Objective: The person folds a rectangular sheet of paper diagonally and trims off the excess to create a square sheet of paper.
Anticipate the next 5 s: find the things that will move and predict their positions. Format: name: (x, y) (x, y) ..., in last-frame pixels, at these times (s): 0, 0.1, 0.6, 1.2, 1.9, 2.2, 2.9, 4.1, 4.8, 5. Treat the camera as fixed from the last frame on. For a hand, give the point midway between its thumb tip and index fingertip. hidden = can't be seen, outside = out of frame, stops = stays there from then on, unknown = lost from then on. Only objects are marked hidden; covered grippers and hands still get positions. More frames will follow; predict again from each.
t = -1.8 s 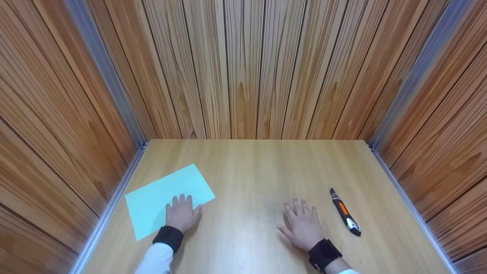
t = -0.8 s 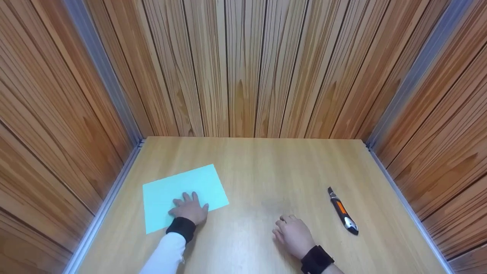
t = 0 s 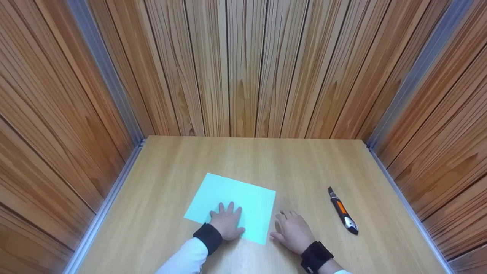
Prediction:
mint green sheet of paper: (233, 205) (237, 208) (250, 220) (251, 222) (250, 218) (250, 216) (249, 214) (247, 207) (241, 204) (241, 204)
left hand: (246, 219) (250, 223) (261, 235) (254, 232) (243, 238) (241, 231) (239, 229) (242, 207) (255, 214) (254, 215)
right hand: (277, 226) (275, 227) (267, 235) (266, 243) (265, 238) (265, 234) (273, 232) (287, 211) stops

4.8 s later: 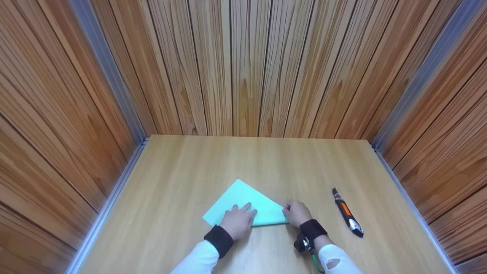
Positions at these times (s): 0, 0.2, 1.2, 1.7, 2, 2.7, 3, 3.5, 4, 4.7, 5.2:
left hand: (258, 215) (257, 216) (256, 219) (257, 219) (257, 219) (258, 218) (259, 218) (258, 221) (262, 235) stops
right hand: (288, 211) (288, 211) (293, 214) (296, 220) (294, 216) (262, 214) (265, 216) stops

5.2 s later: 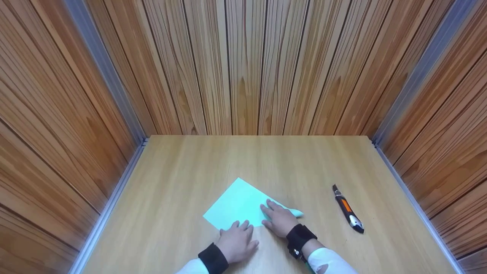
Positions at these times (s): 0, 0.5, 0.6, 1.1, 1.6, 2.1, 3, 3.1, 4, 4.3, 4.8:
left hand: (259, 234) (262, 224) (260, 220) (259, 216) (259, 216) (259, 216) (260, 216) (259, 217) (249, 234) stops
right hand: (266, 214) (266, 213) (266, 214) (266, 214) (269, 226) (277, 228) (287, 229) (287, 229) (287, 229) (292, 228) (291, 229)

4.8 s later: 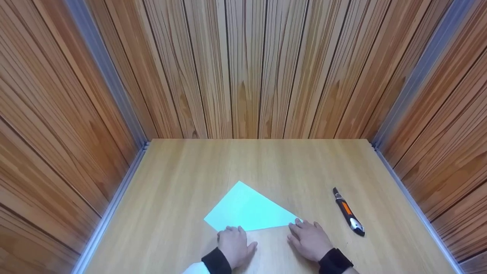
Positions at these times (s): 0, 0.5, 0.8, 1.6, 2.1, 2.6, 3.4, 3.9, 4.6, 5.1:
mint green sheet of paper: (246, 209) (254, 206) (260, 206) (266, 214) (267, 217) (267, 217) (268, 217) (267, 215) (268, 215) (270, 209)
left hand: (251, 237) (251, 218) (256, 214) (266, 220) stops
right hand: (292, 232) (289, 250) (287, 257) (282, 253) (283, 214) (279, 209) (277, 209) (285, 197) (282, 207) (285, 203)

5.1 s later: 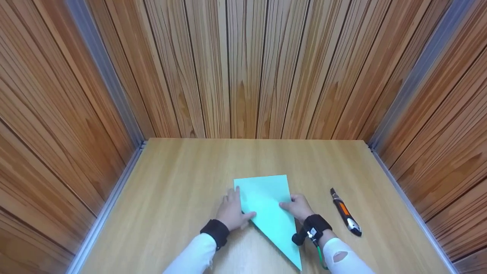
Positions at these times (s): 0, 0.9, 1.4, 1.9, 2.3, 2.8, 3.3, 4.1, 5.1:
mint green sheet of paper: (268, 209) (272, 204) (274, 207) (280, 217) (280, 218) (274, 221) (273, 223) stops
left hand: (251, 199) (249, 197) (249, 200) (248, 200) (245, 199) (249, 199) (248, 201) (263, 204) (266, 207)
right hand: (284, 203) (288, 195) (289, 197) (290, 200) (293, 201) (288, 204) (287, 208) (285, 207) (270, 209)

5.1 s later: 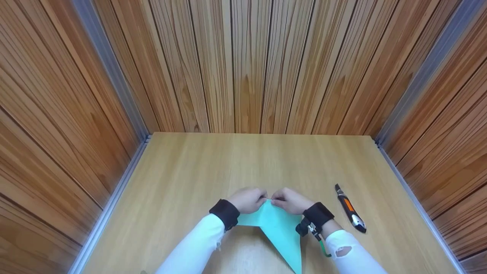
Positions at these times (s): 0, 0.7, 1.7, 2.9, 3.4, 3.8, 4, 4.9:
mint green sheet of paper: (275, 221) (271, 223) (267, 226) (270, 223) (268, 221) (266, 220) (265, 210) (271, 202)
left hand: (270, 203) (267, 204) (253, 205) (240, 201) (239, 193) (239, 189) (238, 183) (264, 221)
right hand: (274, 205) (277, 207) (282, 208) (290, 205) (292, 209) (291, 210) (291, 205) (296, 204)

